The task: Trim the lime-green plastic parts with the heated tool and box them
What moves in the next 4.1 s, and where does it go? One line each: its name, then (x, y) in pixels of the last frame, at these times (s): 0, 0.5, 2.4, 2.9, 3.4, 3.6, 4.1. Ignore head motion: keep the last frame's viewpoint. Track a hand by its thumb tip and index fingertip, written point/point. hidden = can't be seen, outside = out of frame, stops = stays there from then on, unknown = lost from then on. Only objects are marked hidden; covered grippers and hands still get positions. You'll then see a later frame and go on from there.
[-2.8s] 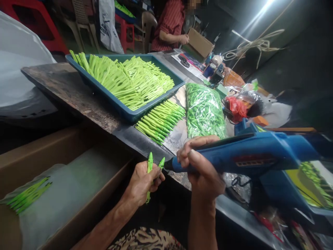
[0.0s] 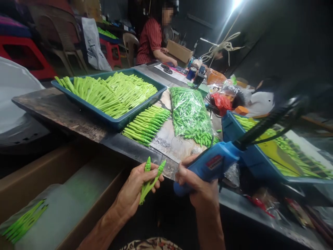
blue corded electric tool: (208, 167) (198, 172) (181, 169) (183, 166) (201, 160) (215, 151) (203, 138)
pair of lime-green plastic parts: (149, 181) (163, 189) (160, 187) (156, 183) (143, 180) (143, 179) (145, 177)
left hand: (160, 171)/(159, 170) (167, 173)/(168, 181) (164, 174)/(162, 177) (163, 169)/(162, 178) (153, 169)/(151, 169) (153, 168)/(150, 169) (156, 166)/(153, 172)
right hand: (181, 167)/(187, 162) (177, 173)/(180, 173) (170, 173)/(174, 174) (168, 170)/(171, 168) (178, 158)/(183, 156) (186, 150)/(192, 146) (168, 139)/(173, 137)

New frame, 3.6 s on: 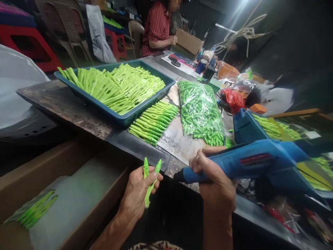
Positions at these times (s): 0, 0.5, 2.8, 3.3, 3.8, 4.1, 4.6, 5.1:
blue corded electric tool: (242, 161) (228, 145) hidden (274, 187) (292, 209) (298, 214) (297, 219) (291, 213)
pair of lime-green plastic parts: (149, 181) (152, 179) (151, 178) (151, 175) (149, 186) (150, 189) (150, 190) (142, 185)
left hand: (160, 170)/(157, 170) (164, 168)/(160, 174) (163, 172)/(159, 176) (156, 174)/(158, 172) (150, 185)/(158, 176) (153, 187)/(160, 180) (152, 188)/(160, 180) (147, 180)/(149, 185)
right hand: (202, 156)/(210, 151) (182, 142)/(188, 140) unknown

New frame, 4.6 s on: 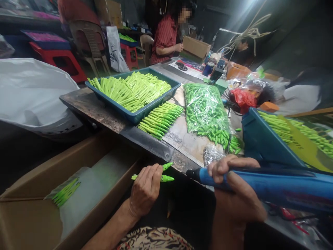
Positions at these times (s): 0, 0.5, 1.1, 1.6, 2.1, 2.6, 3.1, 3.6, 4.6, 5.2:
blue corded electric tool: (271, 186) (268, 183) (281, 189) (271, 175) (285, 152) (240, 132) (239, 133) (276, 149) (324, 175) (313, 176)
pair of lime-green plastic parts: (155, 175) (148, 171) (179, 145) (183, 143) stops
single lime-green plastic part: hidden hidden hidden hidden hidden hidden (169, 148) (180, 161) (184, 167) (183, 167)
left hand: (157, 174)/(163, 167) (152, 167)/(155, 172) (184, 149)/(188, 149) (171, 140)/(183, 135) (159, 125)/(164, 127) (162, 119)/(166, 115) (178, 136)/(178, 136) (188, 149)/(187, 155) (190, 156)/(191, 159) (186, 157)/(189, 159)
right hand: (228, 175)/(238, 166) (226, 171)/(234, 162) (252, 181)/(256, 170) (246, 166)/(247, 159) (235, 141)/(242, 138) (220, 121)/(223, 124) (218, 122)/(222, 124) (230, 136)/(237, 134) (254, 156)/(264, 151) (266, 161)/(274, 154)

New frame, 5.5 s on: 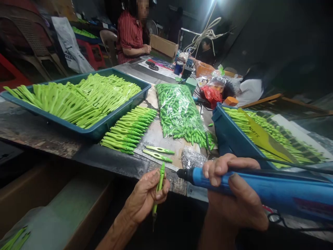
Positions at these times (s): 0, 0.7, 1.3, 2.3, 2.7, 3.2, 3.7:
blue corded electric tool: (271, 189) (251, 181) (227, 163) (197, 153) (188, 155) (180, 153) (173, 149)
single lime-green plastic part: (159, 187) (153, 181) (153, 175) (137, 188) (130, 198) (129, 198) (132, 187)
left hand: (163, 172)/(165, 179) (161, 177)/(160, 174) (160, 172)/(159, 169) (142, 177)/(147, 182) (136, 184)/(140, 190) (139, 181)/(139, 189) (140, 178)/(136, 189)
right hand: (232, 176)/(236, 166) (222, 171)/(225, 159) (206, 160)/(209, 150) (183, 154)/(185, 144) (175, 155)/(176, 145) (161, 156)/(164, 146) (148, 154)/(155, 146)

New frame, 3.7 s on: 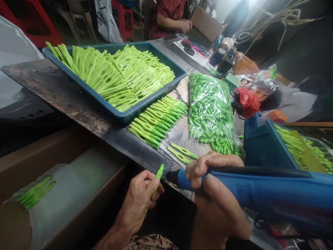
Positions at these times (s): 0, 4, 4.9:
blue corded electric tool: (263, 191) (302, 220) (204, 167)
left hand: (164, 177)/(157, 185) (161, 176)/(156, 185) (163, 169)/(166, 171)
right hand: (207, 174)/(216, 166) (235, 190)/(249, 177) unknown

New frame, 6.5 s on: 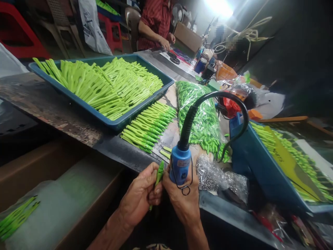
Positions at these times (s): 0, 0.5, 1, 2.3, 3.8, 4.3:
left hand: (160, 171)/(159, 175) (160, 171)/(159, 175) (161, 172)/(157, 176) (160, 176)/(157, 175) (159, 178)/(154, 186) (157, 180)/(153, 186)

